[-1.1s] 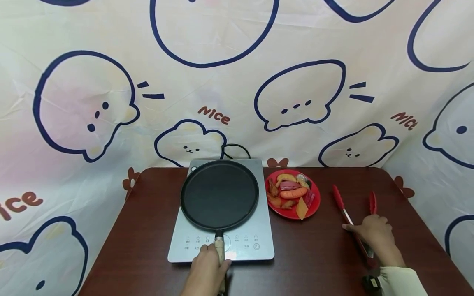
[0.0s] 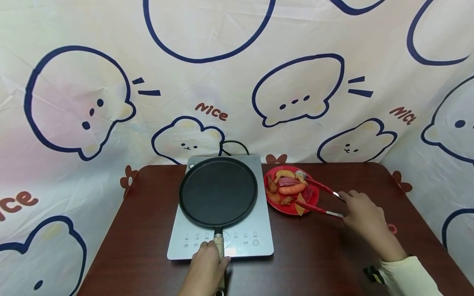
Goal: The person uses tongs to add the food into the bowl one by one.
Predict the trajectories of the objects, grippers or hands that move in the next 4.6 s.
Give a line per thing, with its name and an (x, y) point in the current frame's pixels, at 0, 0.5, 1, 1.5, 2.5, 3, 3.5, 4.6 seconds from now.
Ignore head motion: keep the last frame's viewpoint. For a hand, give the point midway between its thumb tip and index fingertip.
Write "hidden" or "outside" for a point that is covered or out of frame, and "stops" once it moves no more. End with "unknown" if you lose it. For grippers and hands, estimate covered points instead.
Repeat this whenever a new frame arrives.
red-tipped metal tongs: (337, 206) (324, 194) (316, 188) (315, 188) (255, 165) (231, 157) (225, 157) (239, 155)
small orange-brown chicken wing: (287, 200) (287, 200) (287, 200) (287, 200) (223, 166) (203, 163) (205, 166) (206, 166)
right hand: (335, 207) (319, 194) (310, 189) (310, 189) (251, 164) (225, 160) (219, 159) (238, 157)

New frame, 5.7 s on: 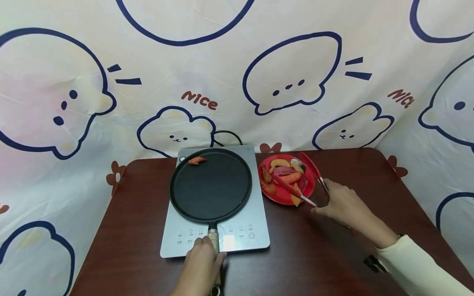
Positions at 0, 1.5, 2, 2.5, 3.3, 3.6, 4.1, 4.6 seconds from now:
red-tipped metal tongs: (318, 193) (323, 220) (324, 219) (323, 218) (283, 183) (258, 171) (244, 165) (242, 164)
flat yellow food slice: (296, 197) (293, 195) (290, 195) (287, 194) (252, 166) (230, 158) (217, 158) (215, 159)
right hand: (311, 197) (316, 228) (316, 222) (316, 223) (276, 187) (256, 176) (241, 168) (238, 166)

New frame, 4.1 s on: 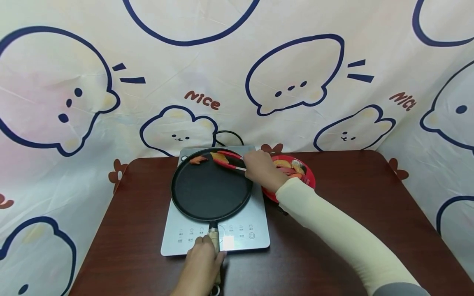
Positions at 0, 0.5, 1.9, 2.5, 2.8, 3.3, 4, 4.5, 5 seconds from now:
red-tipped metal tongs: (245, 165) (243, 164) (265, 162) (307, 181) (319, 188) (338, 197) (334, 194) (335, 194) (338, 196)
right hand: (243, 168) (240, 166) (262, 170) (303, 184) (314, 193) (333, 202) stops

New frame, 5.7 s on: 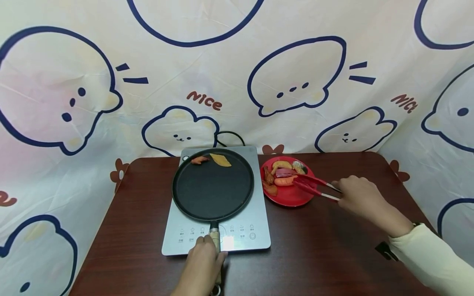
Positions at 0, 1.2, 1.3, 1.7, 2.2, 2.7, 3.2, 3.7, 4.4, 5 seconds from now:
red-tipped metal tongs: (336, 194) (237, 176) (232, 175) (218, 172) (213, 173) (213, 174) (215, 175) (226, 170) (289, 181) (313, 189)
red meat slice: (301, 181) (209, 171) (203, 170) (193, 168) (190, 169) (191, 171) stops
right hand: (331, 194) (234, 180) (229, 179) (215, 178) (209, 179) (209, 180) (212, 182) (223, 178) (282, 185) (307, 190)

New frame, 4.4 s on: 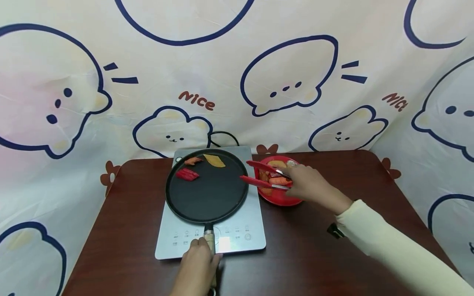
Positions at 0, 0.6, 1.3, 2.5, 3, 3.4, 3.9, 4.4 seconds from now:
red-tipped metal tongs: (284, 181) (307, 188) (302, 185) (304, 185) (309, 180) (289, 169) (254, 166) (241, 164)
orange chicken drumstick: (265, 189) (265, 189) (265, 189) (267, 188) (269, 180) (247, 170) (218, 171) (209, 171)
right hand: (277, 184) (302, 189) (298, 186) (301, 188) (304, 183) (286, 173) (253, 169) (237, 166)

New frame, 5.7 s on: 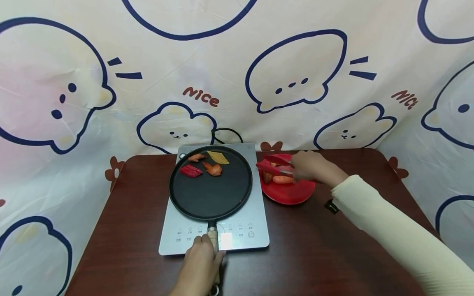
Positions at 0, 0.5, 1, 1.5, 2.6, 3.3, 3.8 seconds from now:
red-tipped metal tongs: (292, 168) (290, 175) (288, 177) (288, 176) (274, 162) (261, 162) (258, 162)
dark brown chicken wing: (267, 177) (267, 177) (266, 173) (266, 172) (244, 159) (232, 166) (230, 165)
right hand: (289, 178) (289, 185) (286, 185) (287, 183) (273, 170) (257, 167) (255, 166)

